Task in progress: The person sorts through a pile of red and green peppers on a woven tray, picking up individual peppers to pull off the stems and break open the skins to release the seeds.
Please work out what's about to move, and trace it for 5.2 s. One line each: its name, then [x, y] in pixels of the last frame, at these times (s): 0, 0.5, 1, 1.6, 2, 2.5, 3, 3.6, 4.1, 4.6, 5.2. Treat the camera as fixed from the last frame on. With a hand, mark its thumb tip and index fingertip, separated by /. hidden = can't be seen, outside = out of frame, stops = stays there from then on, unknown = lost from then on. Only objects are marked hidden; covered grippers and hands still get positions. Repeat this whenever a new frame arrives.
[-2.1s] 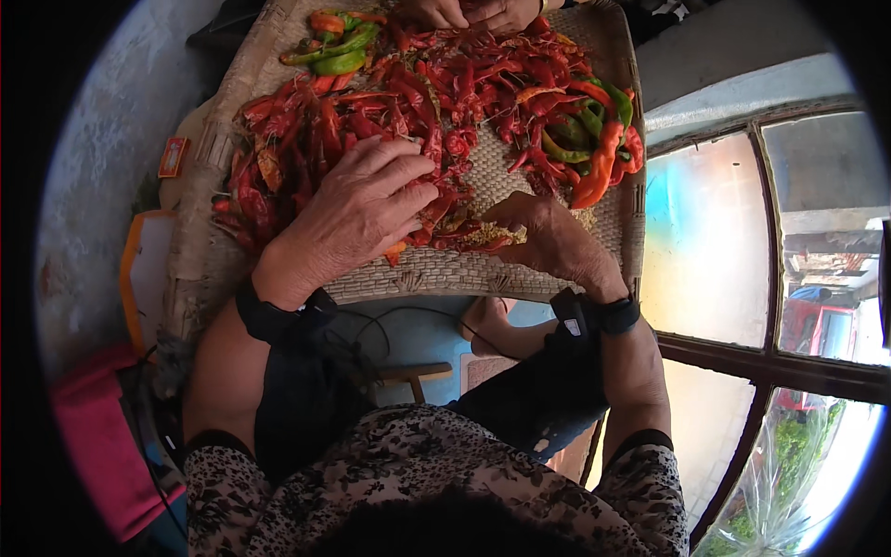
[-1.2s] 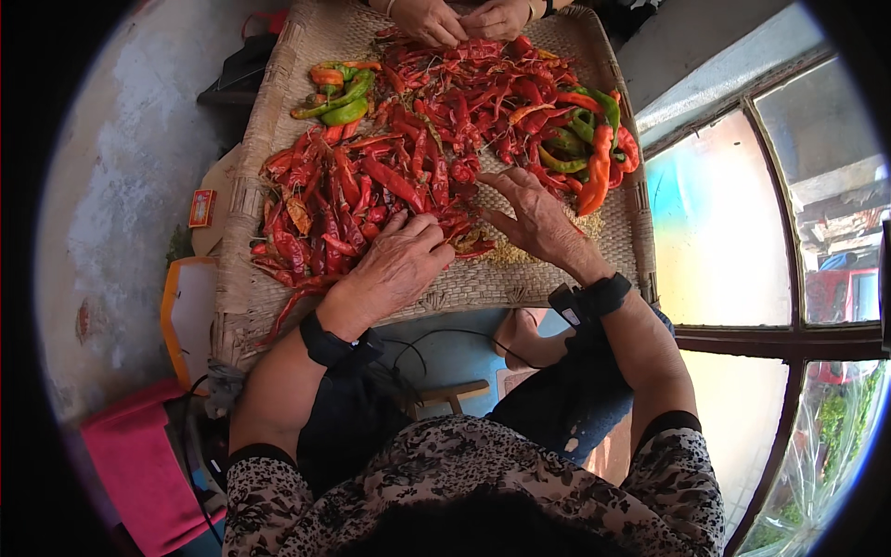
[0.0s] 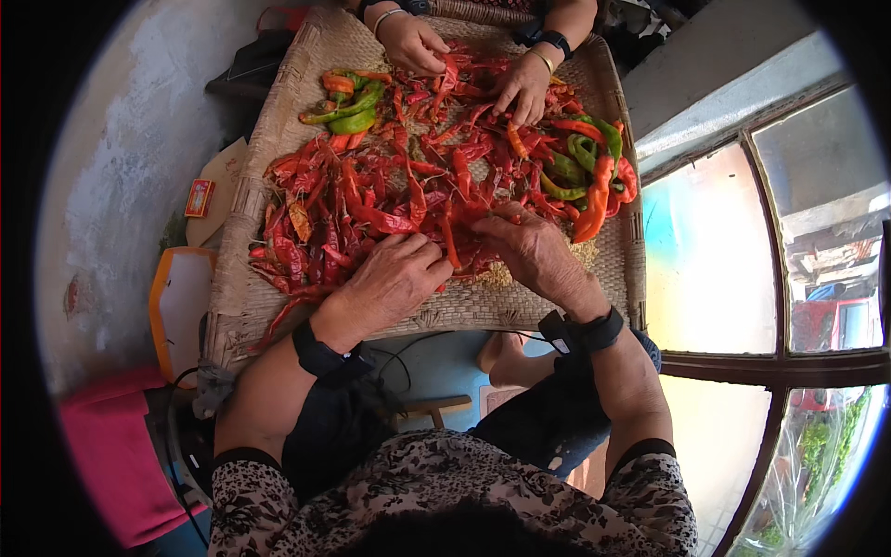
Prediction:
left hand: [430, 280]/[436, 270] [441, 275]/[445, 262] [428, 267]/[451, 236] [432, 270]/[440, 254] [428, 275]/[437, 258] [424, 281]/[437, 263] [443, 300]/[459, 281] [434, 289]/[455, 276] [435, 284]/[452, 273] [437, 288]/[452, 275] [427, 291]/[447, 277]
right hand: [491, 240]/[478, 218] [504, 231]/[498, 195] [469, 246]/[454, 207] [566, 170]/[561, 153] [457, 193]/[472, 161] [466, 243]/[452, 209] [512, 207]/[506, 201] [490, 209]/[504, 185] [502, 193]/[508, 185] [564, 170]/[558, 168] [519, 251]/[534, 245]

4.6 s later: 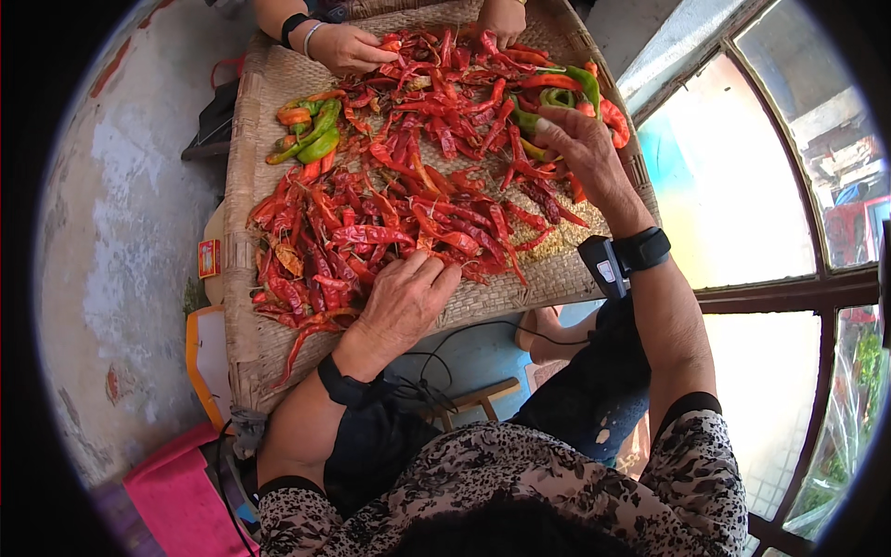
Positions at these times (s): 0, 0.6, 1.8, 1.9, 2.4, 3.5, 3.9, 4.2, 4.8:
dark red dried pepper: hidden hidden hidden hidden [492, 164] [516, 157] hidden hidden hidden
right hand: [535, 123]/[531, 123] [520, 219]/[535, 208] [503, 196]/[495, 183] [485, 212]/[479, 197] [526, 123]/[537, 102] [530, 138]/[522, 123] [543, 199]/[543, 193] [528, 189]/[533, 180] [517, 178]/[510, 166]

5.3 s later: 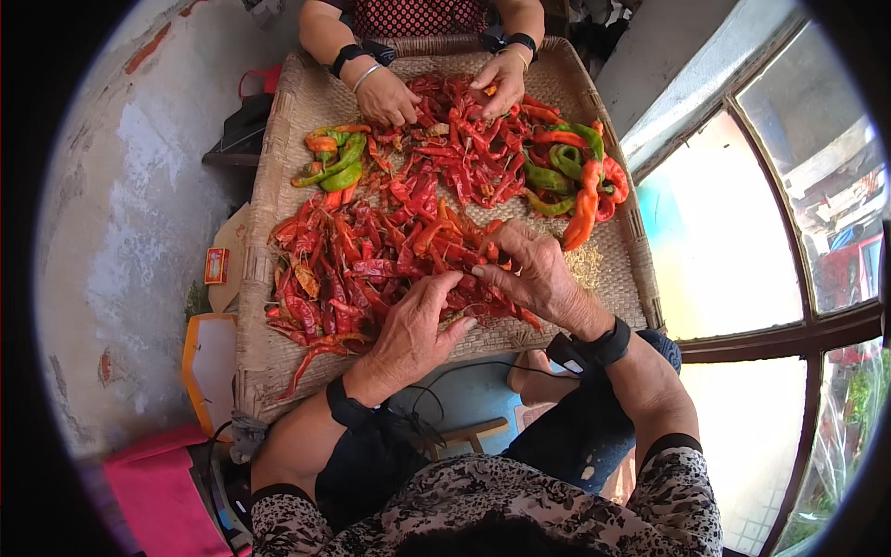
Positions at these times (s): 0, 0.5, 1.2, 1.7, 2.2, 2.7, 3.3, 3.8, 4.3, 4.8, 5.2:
orange pepper with greenish end: [461, 297] [456, 297] [445, 286] [448, 299] stops
left hand: [465, 319]/[462, 276] [453, 295]/[450, 282] [440, 274]/[439, 263] [446, 290]/[444, 282] stops
right hand: [483, 272]/[490, 249] [478, 252]/[477, 255] [502, 234]/[495, 219] [507, 237]/[509, 234] [521, 168]/[517, 159] [495, 226]/[504, 222] [505, 247]/[507, 231] [516, 223]/[519, 211] [499, 256]/[491, 248] [531, 190]/[529, 180] [524, 312]/[528, 304]

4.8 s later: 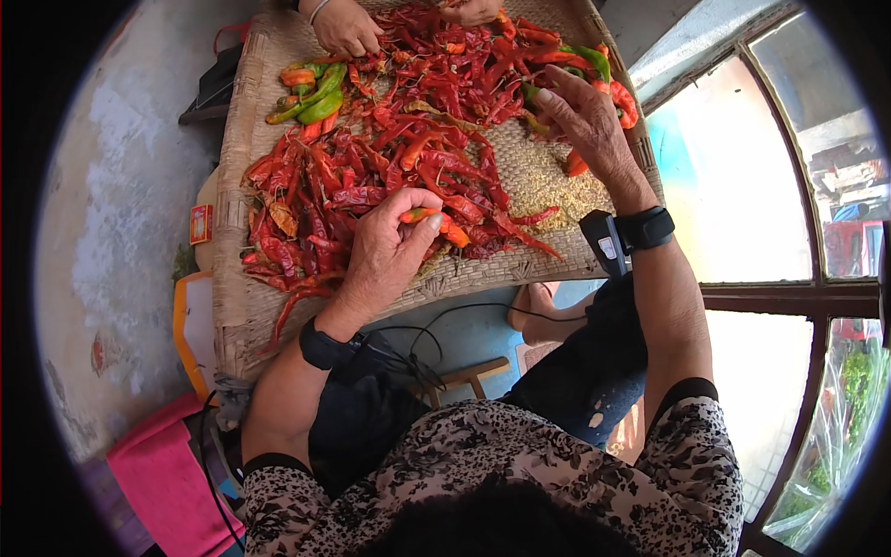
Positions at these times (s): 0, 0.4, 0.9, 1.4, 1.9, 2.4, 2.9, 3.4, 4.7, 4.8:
orange pepper with greenish end: [441, 224] [440, 227] [440, 227] [440, 225] [435, 220] [432, 220] [439, 220] [452, 184] [446, 160] [450, 166]
tapered red pepper: [532, 241] [535, 242] [539, 244] [519, 216] [531, 124] hidden hidden hidden hidden hidden
left hand: [433, 215]/[434, 206] [436, 218]/[437, 210] [434, 218]/[435, 210] [434, 216]/[432, 206] [430, 211]/[431, 201] [429, 209]/[428, 200] [435, 213]/[436, 204] [439, 221]/[419, 186] [443, 250]/[470, 211] [441, 249]/[467, 211]
right hand: [529, 106]/[526, 97] [523, 242]/[527, 233] [518, 229]/[526, 218] [524, 215]/[528, 205] [542, 151]/[546, 147] [504, 173]/[518, 165] [527, 126]/[529, 97] [472, 194]/[490, 193] [465, 167]/[431, 136] [470, 173]/[437, 139]

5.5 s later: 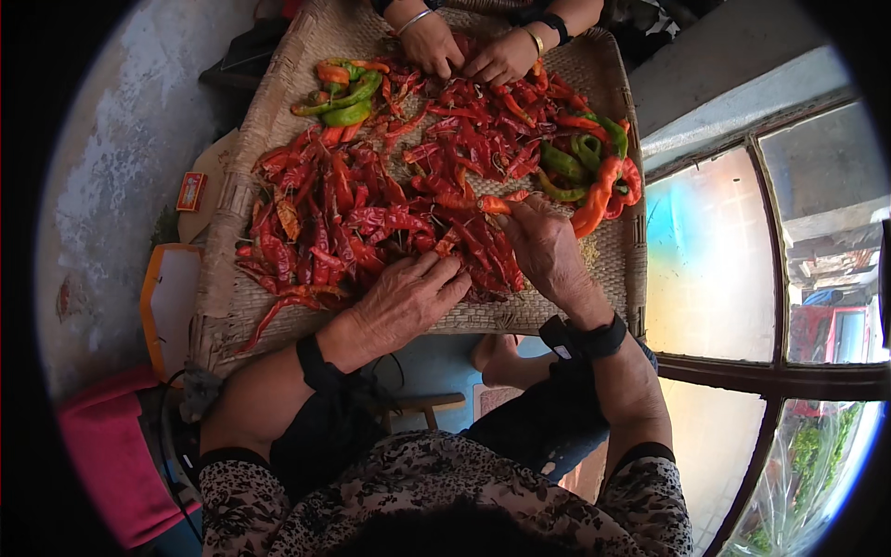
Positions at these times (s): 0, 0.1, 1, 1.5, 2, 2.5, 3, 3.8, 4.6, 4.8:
left hand: [432, 288]/[466, 269] [431, 288]/[460, 271] [436, 292]/[454, 275] [440, 297]/[455, 281] [444, 294]/[456, 280] [447, 298]/[467, 279] [454, 290]/[477, 271] [446, 285]/[462, 265] [450, 289]/[463, 276] [453, 294]/[463, 284]
right hand: [502, 216]/[507, 205] [502, 216]/[504, 211] [522, 190]/[519, 180] [508, 159]/[514, 118] [441, 183]/[433, 164] [467, 238]/[462, 191] [468, 246]/[454, 206] [470, 261]/[464, 227] [551, 168]/[549, 143] [517, 203]/[510, 189]

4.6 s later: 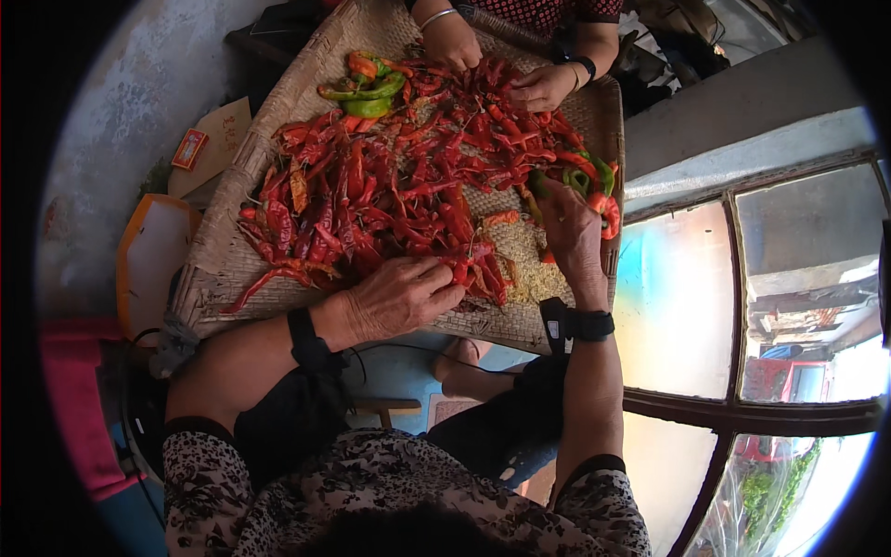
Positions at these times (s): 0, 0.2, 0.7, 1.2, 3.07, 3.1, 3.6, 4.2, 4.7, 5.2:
wrinkled red pepper: hidden hidden hidden hidden hidden hidden [492, 276] [497, 236] [435, 245] [448, 260]
left hand: [437, 295]/[450, 284] [438, 300]/[450, 292] [432, 298]/[453, 286] [434, 312]/[457, 305] [432, 315]/[460, 297] [430, 313]/[457, 294] [424, 308]/[451, 293] [459, 312]/[459, 276] [439, 262]/[445, 248] [443, 281]/[441, 270]
right hand: [545, 200]/[548, 178] [507, 227]/[503, 213] [515, 228]/[519, 214] [455, 281]/[458, 271] [467, 257]/[467, 244] [468, 258]/[468, 246] [486, 264]/[490, 248] [489, 241]/[495, 239] [484, 239]/[480, 255] [461, 192]/[456, 145]

